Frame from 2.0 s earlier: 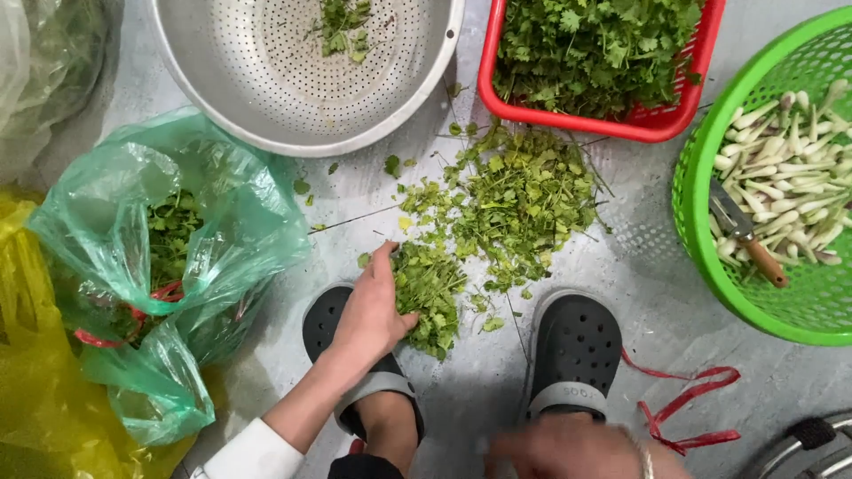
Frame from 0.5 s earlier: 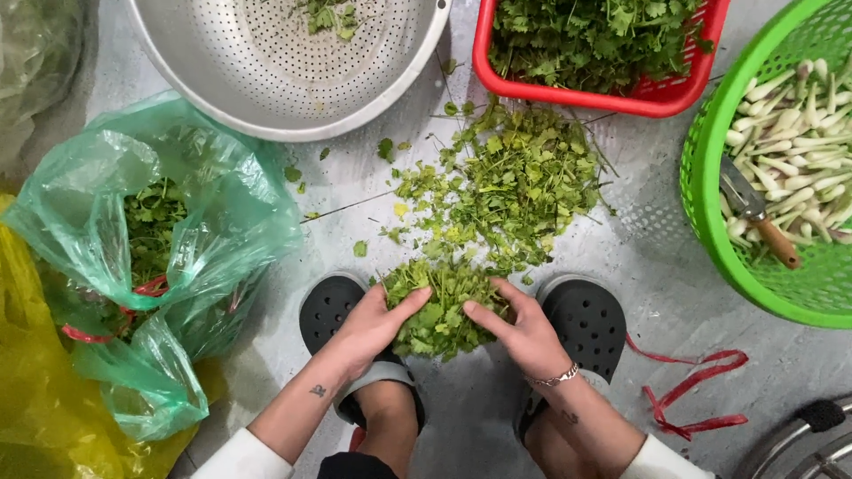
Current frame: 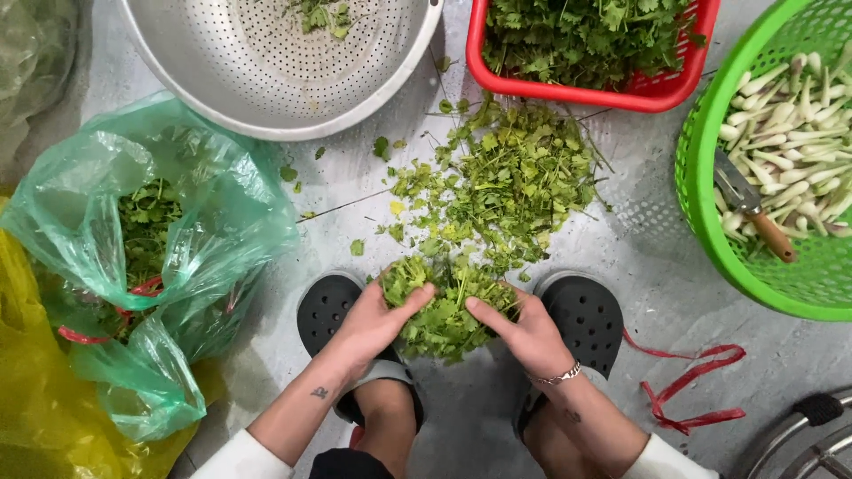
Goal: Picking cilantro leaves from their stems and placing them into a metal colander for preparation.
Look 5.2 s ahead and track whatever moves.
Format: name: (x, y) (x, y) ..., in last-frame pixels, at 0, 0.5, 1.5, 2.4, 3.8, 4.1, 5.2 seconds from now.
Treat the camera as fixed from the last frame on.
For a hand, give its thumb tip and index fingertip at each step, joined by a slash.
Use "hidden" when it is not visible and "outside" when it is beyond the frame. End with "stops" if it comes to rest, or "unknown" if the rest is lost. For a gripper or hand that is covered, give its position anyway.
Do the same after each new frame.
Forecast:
large bunch of cilantro: (446, 309) (457, 309) (552, 315) (514, 213) (474, 215) (463, 218) (451, 196)
small bunch of cilantro: hidden hidden (397, 244) (383, 234) stops
left hand: (435, 290)/(404, 279) (433, 293)/(401, 296) (413, 288)/(372, 209) (552, 255)/(497, 210) (496, 214)/(421, 204) (501, 195)/(434, 205) (476, 194)/(413, 205)
right hand: (464, 303)/(468, 297) (489, 304)/(494, 302) (544, 300)/(591, 287) (505, 298)/(565, 175) (581, 261)/(597, 198) (547, 305)/(565, 278) (653, 95)/(667, 84)

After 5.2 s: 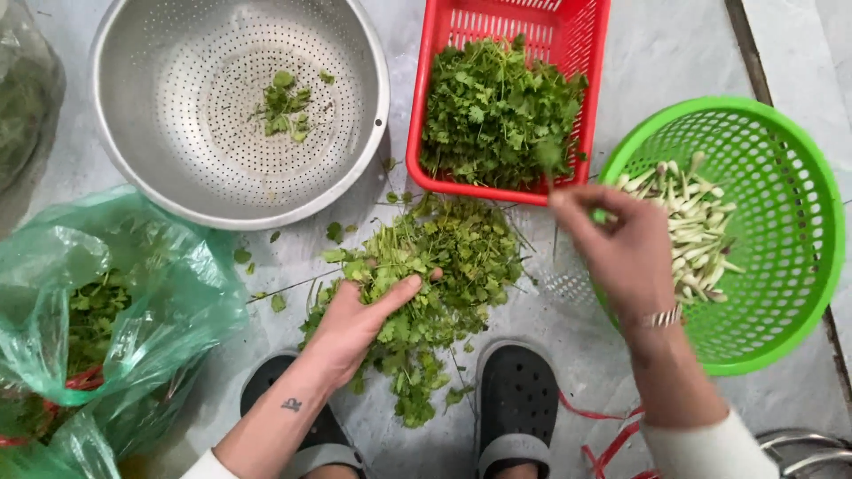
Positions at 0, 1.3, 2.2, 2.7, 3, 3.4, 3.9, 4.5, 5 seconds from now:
large bunch of cilantro: (397, 279) (424, 289) (437, 306) stops
left hand: (417, 280)/(364, 286) (456, 323)/(434, 280) (453, 315)/(435, 306) (472, 342)/(454, 309) (443, 322)/(448, 322) (440, 321)/(445, 326) (433, 321)/(446, 324) (434, 320)/(437, 316) (434, 320)/(432, 317)
right hand: (547, 205)/(557, 195) (460, 281)/(464, 267) (471, 310)/(477, 276) (466, 315)/(474, 285) (474, 301)/(479, 291) (458, 321)/(472, 286) (513, 266)/(521, 229) (475, 307)/(482, 300) (457, 322)/(482, 302)

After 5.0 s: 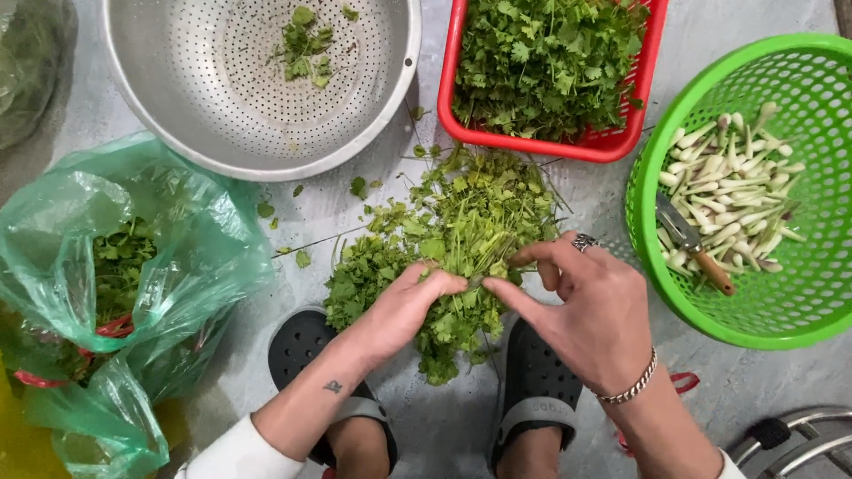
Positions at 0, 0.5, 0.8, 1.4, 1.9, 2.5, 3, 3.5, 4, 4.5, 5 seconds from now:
large bunch of cilantro: (466, 273) (468, 267) (465, 268) (464, 272) (465, 271) (467, 274) (466, 268) (463, 268) (464, 270) (450, 263) (422, 250)
left hand: (466, 281)/(460, 278) (461, 278)/(457, 273) (475, 280)/(438, 257) (465, 283)/(468, 260) (465, 287)/(478, 286) (461, 288)/(471, 279) (487, 290)/(420, 266) (498, 295)/(431, 270) (492, 296)/(425, 264) (484, 285)/(410, 259) (447, 251)/(407, 239)
right hand: (490, 284)/(518, 263) (544, 242)/(549, 243) (564, 229)/(572, 235) (493, 294)/(504, 266) (490, 283)/(512, 269) (518, 282)/(519, 278) (597, 239)/(602, 215) (503, 288)/(523, 265) (522, 269)/(528, 270) (557, 261)/(553, 261) (552, 272)/(542, 260)

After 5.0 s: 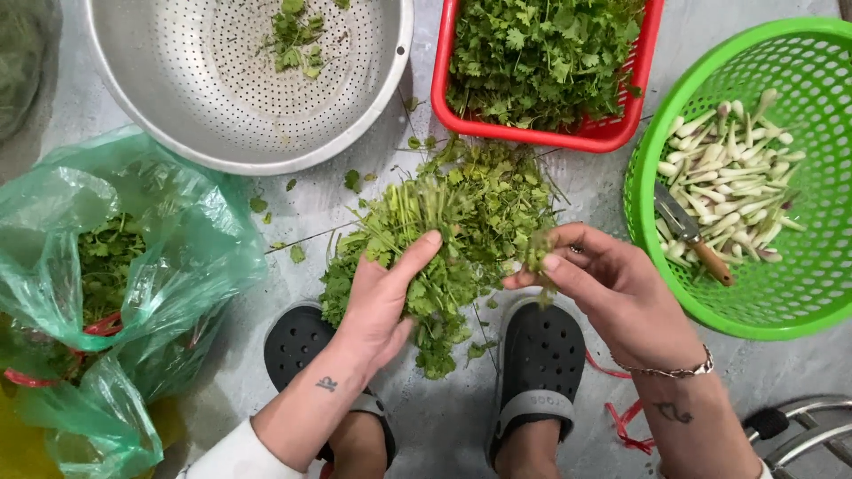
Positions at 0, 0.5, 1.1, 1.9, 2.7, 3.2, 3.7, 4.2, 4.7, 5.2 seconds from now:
large bunch of cilantro: (415, 242) (449, 247) (433, 244) (409, 238) (439, 243) (430, 240) (396, 235) (404, 232) (388, 228) (390, 231)
left hand: (440, 243)/(400, 231) (489, 274)/(400, 248) (481, 263)/(383, 249) (458, 240)/(379, 247) (483, 263)/(410, 246) (477, 265)/(405, 243) (436, 241)/(421, 260) (454, 223)/(424, 237) (421, 229)/(410, 228) (433, 223)/(417, 238)
right hand: (546, 263)/(536, 250) (520, 283)/(512, 241) (505, 293)/(507, 272) (540, 261)/(528, 261) (536, 275)/(518, 280) (521, 296)/(516, 278) (541, 259)/(536, 268) (576, 211)/(560, 222) (545, 209)/(546, 190) (514, 244)/(515, 233)

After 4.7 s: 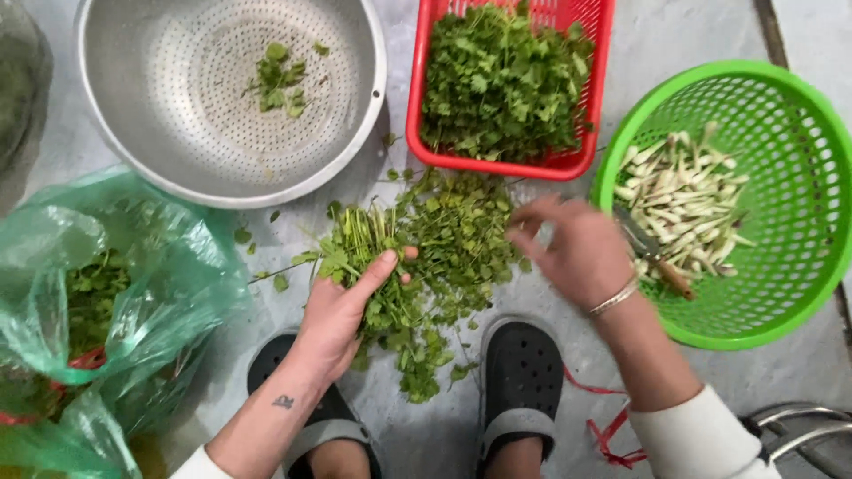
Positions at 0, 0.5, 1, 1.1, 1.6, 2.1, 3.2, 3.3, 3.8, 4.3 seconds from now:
left hand: (396, 255)/(388, 255) (406, 250)/(395, 264) (403, 250)/(392, 278) (402, 255)/(392, 286) (403, 242)/(391, 260) (406, 248)/(384, 260) (389, 240)/(378, 254) (383, 239)/(371, 252) (386, 236)/(385, 249) (380, 252)/(382, 249)
right hand: (514, 233)/(514, 216) (488, 267)/(489, 256) (534, 229)/(539, 216) (551, 193)/(558, 177) (492, 246)/(500, 245) (493, 265)/(498, 258) (486, 298)/(482, 289) (479, 308)/(472, 290) (474, 319)/(472, 308) (478, 322)/(477, 310)

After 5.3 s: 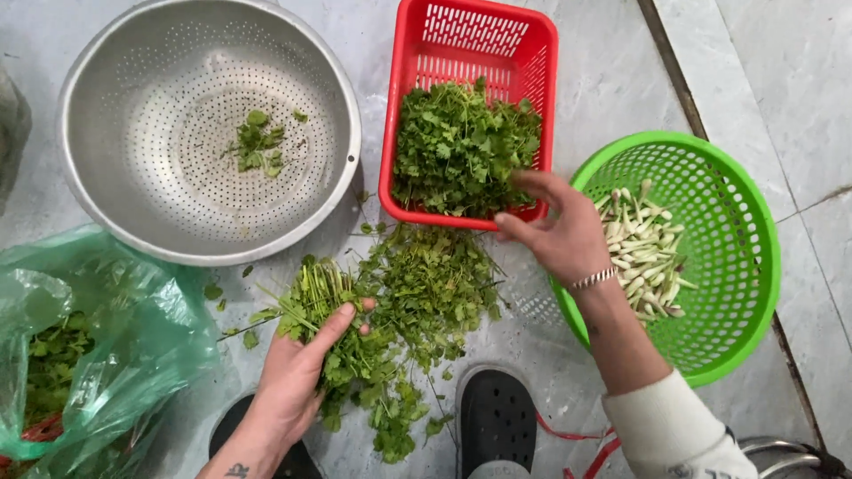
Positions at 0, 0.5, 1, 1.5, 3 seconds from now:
large bunch of cilantro: (330, 313) (319, 313) (325, 310) (309, 303) (284, 302)
left hand: (353, 311)/(351, 326) (345, 308)/(346, 301) (350, 304)/(352, 306) (337, 284)/(325, 301) (306, 289)/(313, 292)
right hand: (496, 222)/(507, 178) (461, 313)/(463, 316) (480, 281)/(476, 263) (444, 340)/(442, 293) (435, 319)/(443, 306)

